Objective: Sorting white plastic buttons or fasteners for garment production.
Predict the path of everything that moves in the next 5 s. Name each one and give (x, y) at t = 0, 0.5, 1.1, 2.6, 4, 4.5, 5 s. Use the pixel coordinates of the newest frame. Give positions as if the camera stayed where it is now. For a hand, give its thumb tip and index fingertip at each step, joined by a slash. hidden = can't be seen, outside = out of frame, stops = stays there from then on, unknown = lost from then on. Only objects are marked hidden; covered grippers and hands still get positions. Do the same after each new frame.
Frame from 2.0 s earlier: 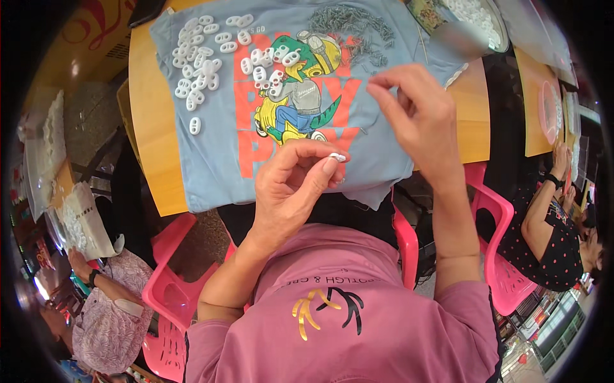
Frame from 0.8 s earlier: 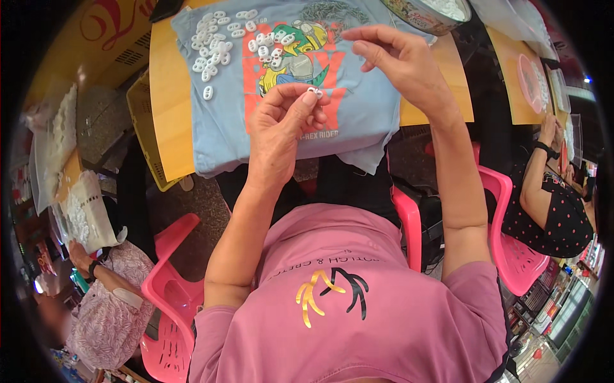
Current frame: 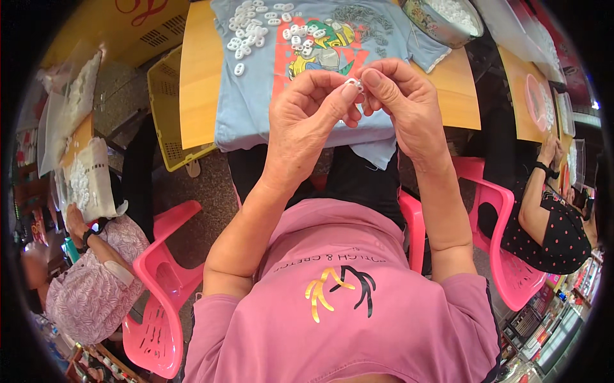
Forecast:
white oval plastic fastener piece: (354, 84) (351, 85) (351, 77) (340, 83) (281, 74) (279, 74) (309, 68)
small metal wire spring: (362, 83) (358, 85) hidden (345, 89) hidden hidden hidden
white oval plastic fastener piece: hidden hidden hidden hidden hidden (321, 38) (327, 49)
left hand: (351, 87)/(351, 83) (351, 87)/(348, 85) (351, 78)/(350, 82) (341, 85)/(339, 86) (277, 78)/(281, 79) (277, 77)/(280, 76) (303, 72)/(306, 69)
right hand: (372, 75)/(359, 75) (366, 79)/(358, 78) (364, 78)/(363, 78) (348, 86)/(353, 83) (326, 37)/(326, 30) (325, 38)/(328, 30) (340, 49)/(326, 46)

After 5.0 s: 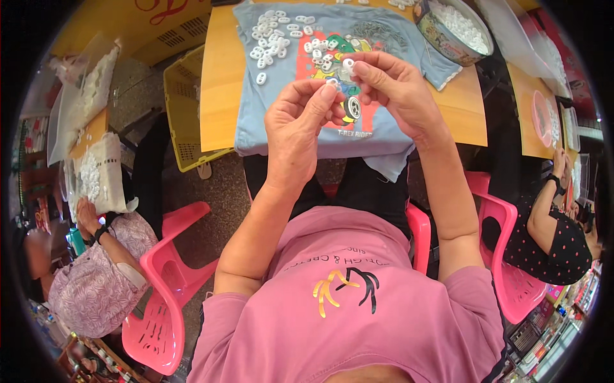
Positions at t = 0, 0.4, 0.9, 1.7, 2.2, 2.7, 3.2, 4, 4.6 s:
white oval plastic fastener piece: (332, 83) (346, 82) (346, 79) (340, 79) (341, 81) (335, 87) (324, 96) hidden hidden
white oval plastic fastener piece: (348, 65) (359, 75) (361, 72) (355, 72) (347, 76) (339, 81) (323, 88) (244, 79) hidden
left hand: (326, 87)/(328, 84) (340, 84)/(343, 83) (342, 82)/(344, 82) (337, 81)/(337, 81) (341, 84)/(343, 85) (321, 93)/(327, 84) (304, 91)/(347, 72) (247, 78)/(261, 65) (200, 86)/(187, 74)
right hand: (360, 66)/(347, 62) (373, 73)/(354, 69) (372, 75)/(359, 66) (366, 77)/(359, 63) (355, 85)/(350, 72) (352, 82)/(337, 70) (337, 91)/(353, 44) (341, 100)/(335, 68) (344, 67)/(346, 60)

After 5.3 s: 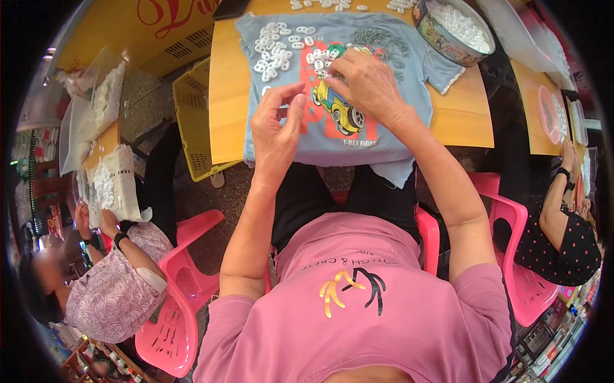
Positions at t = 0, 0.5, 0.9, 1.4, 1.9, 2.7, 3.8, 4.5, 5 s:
white oval plastic fastener piece: (323, 75) (333, 76) (341, 90) (347, 132) (357, 135) (352, 138) (364, 108) (360, 108) (357, 107)
small metal wire spring: hidden hidden hidden hidden hidden (382, 107) (371, 108) (367, 107) hidden
left hand: (302, 97)/(303, 88) (313, 91)/(314, 83) (338, 97)/(336, 90) (344, 136)/(344, 128) (354, 138)/(356, 133) (347, 138)/(349, 134) (363, 111)/(361, 109) (360, 110)/(358, 110) (360, 110)/(357, 113)
right hand: (334, 75)/(339, 70) (338, 72)/(340, 74) (350, 92)/(347, 90) (356, 135)/(353, 130) (400, 115)/(398, 108) (393, 106)/(394, 100) (377, 102)/(367, 105) (374, 102)/(366, 104) (367, 103)/(364, 108)

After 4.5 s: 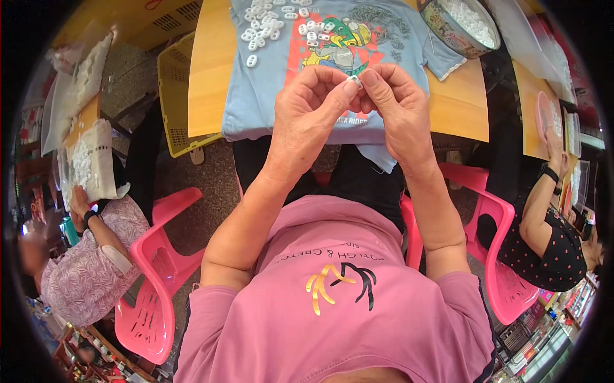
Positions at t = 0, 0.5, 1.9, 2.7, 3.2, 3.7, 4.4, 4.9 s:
white oval plastic fastener piece: (353, 80) (350, 80) (348, 90) (294, 75) (317, 61) (322, 59) (319, 63) hidden
white oval plastic fastener piece: hidden hidden hidden (308, 34) (335, 48) (330, 48) (323, 58) (290, 82)
left hand: (353, 83)/(350, 84) (353, 84)/(349, 87) (348, 96)/(345, 95) (292, 79)/(294, 78) (315, 63)/(316, 64) (323, 62)/(322, 61) (323, 69)/(322, 68) (286, 84)/(317, 74)
right hand: (369, 76)/(360, 79) (361, 77)/(357, 83) (350, 96)/(359, 93) (309, 36)/(320, 30) (347, 43)/(339, 42) (344, 52)/(341, 45) (335, 64)/(330, 55) (307, 82)/(317, 43)

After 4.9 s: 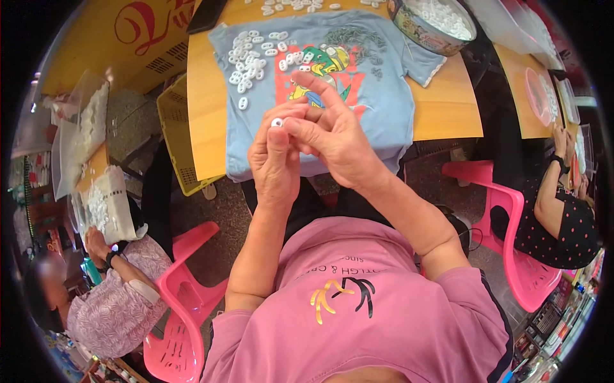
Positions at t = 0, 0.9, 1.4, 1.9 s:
white oval plastic fastener piece: (277, 123) (178, 124) hidden hidden
white oval plastic fastener piece: hidden (302, 68) (314, 93) (325, 120)
left hand: (274, 127)/(301, 110) (178, 124)/(161, 118) (239, 113)/(224, 94) (318, 125)/(319, 115)
right hand: (291, 122)/(296, 78) (324, 66)/(326, 61) (306, 68)/(310, 63) (334, 112)/(325, 108)

